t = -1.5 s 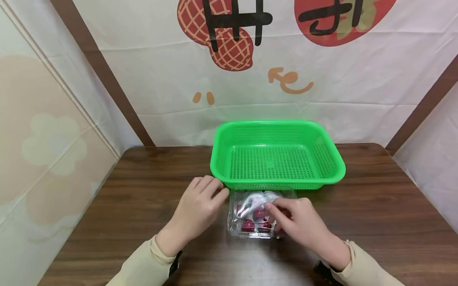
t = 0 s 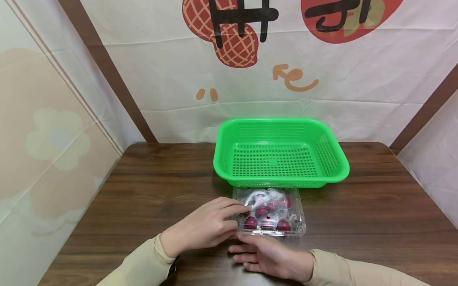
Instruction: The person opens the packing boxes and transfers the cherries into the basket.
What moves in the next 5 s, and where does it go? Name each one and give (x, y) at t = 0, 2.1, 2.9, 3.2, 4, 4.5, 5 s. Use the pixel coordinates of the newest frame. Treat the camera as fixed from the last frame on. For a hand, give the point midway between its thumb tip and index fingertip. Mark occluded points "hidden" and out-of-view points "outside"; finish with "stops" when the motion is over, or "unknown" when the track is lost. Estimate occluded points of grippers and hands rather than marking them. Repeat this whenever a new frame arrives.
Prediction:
left hand: (224, 231) (226, 227) (227, 226) (227, 225) (232, 226) (244, 229) (267, 232)
right hand: (226, 235) (230, 233) (230, 234) (230, 233) (234, 235) (251, 238) (271, 241)

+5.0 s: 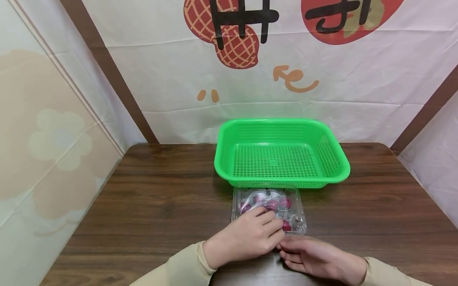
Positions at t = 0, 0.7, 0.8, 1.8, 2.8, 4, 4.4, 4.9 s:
left hand: (268, 232) (294, 231) (295, 230) (296, 229) (298, 230) (298, 230) (295, 229) (274, 226)
right hand: (272, 241) (295, 233) (295, 232) stops

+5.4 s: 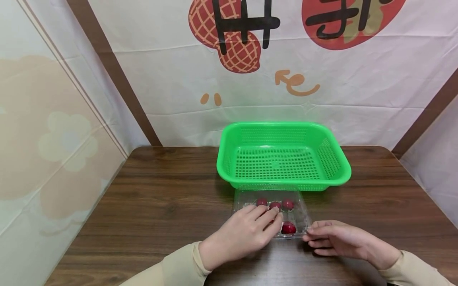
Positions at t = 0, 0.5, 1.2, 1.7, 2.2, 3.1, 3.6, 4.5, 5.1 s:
clear plastic clamshell box: (276, 211) (282, 218) (284, 227) (283, 230) (282, 232) (280, 233) (274, 233) (270, 233) (268, 234)
dark red cherry: hidden hidden (273, 231) (276, 236) (281, 240) (286, 242) (289, 243) stops
left hand: (267, 217) (268, 202) (265, 197) (260, 195) (248, 192) (233, 192) (223, 195) (213, 202) (202, 214)
right hand: (300, 231) (307, 234) (313, 229) (314, 227) (315, 225) (315, 219) (314, 216) (310, 212) (307, 209)

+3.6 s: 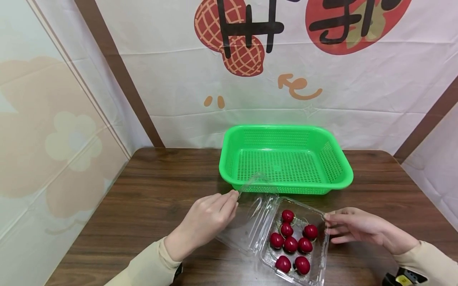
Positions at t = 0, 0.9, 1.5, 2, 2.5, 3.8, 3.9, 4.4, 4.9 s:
clear plastic clamshell box: (276, 234) (272, 235) (270, 235) (269, 235) (269, 233) (271, 225) stops
dark red cherry: (291, 245) (291, 245) (291, 245) (291, 245) (290, 240) (288, 230) stops
left hand: (226, 196) (216, 203) (205, 215) (201, 220) (201, 219) (204, 218) (205, 219) (209, 218) (209, 216)
right hand: (316, 219) (312, 215) (309, 212) (309, 212) (308, 209) (304, 200) stops

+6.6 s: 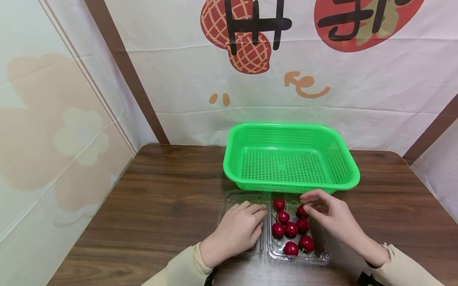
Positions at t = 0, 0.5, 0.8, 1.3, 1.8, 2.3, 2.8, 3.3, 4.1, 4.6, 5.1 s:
dark red cherry: (291, 230) (291, 230) (291, 230) (291, 230) (292, 230) (291, 229) (291, 226) (291, 219) (294, 205) (295, 195) (295, 182)
right hand: (293, 203) (284, 218) (283, 225) (282, 230) (281, 229) (281, 229) (281, 226) (280, 219) (284, 207) (284, 197) (284, 185)

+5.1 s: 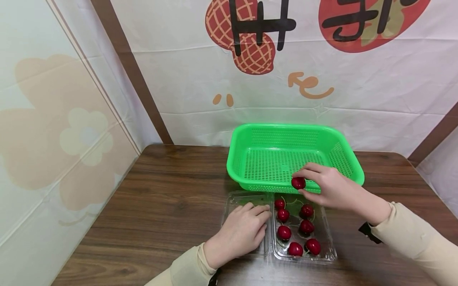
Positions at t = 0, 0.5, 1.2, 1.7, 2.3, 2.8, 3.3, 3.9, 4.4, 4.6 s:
dark red cherry: (298, 183) (294, 169) (283, 154) (275, 148) (266, 144) (261, 146) (258, 148) (254, 153) (251, 158) (250, 158)
right hand: (288, 185) (283, 174) (272, 157) (264, 153) (256, 149) (250, 150) (248, 152) (244, 156) (240, 160) (240, 160)

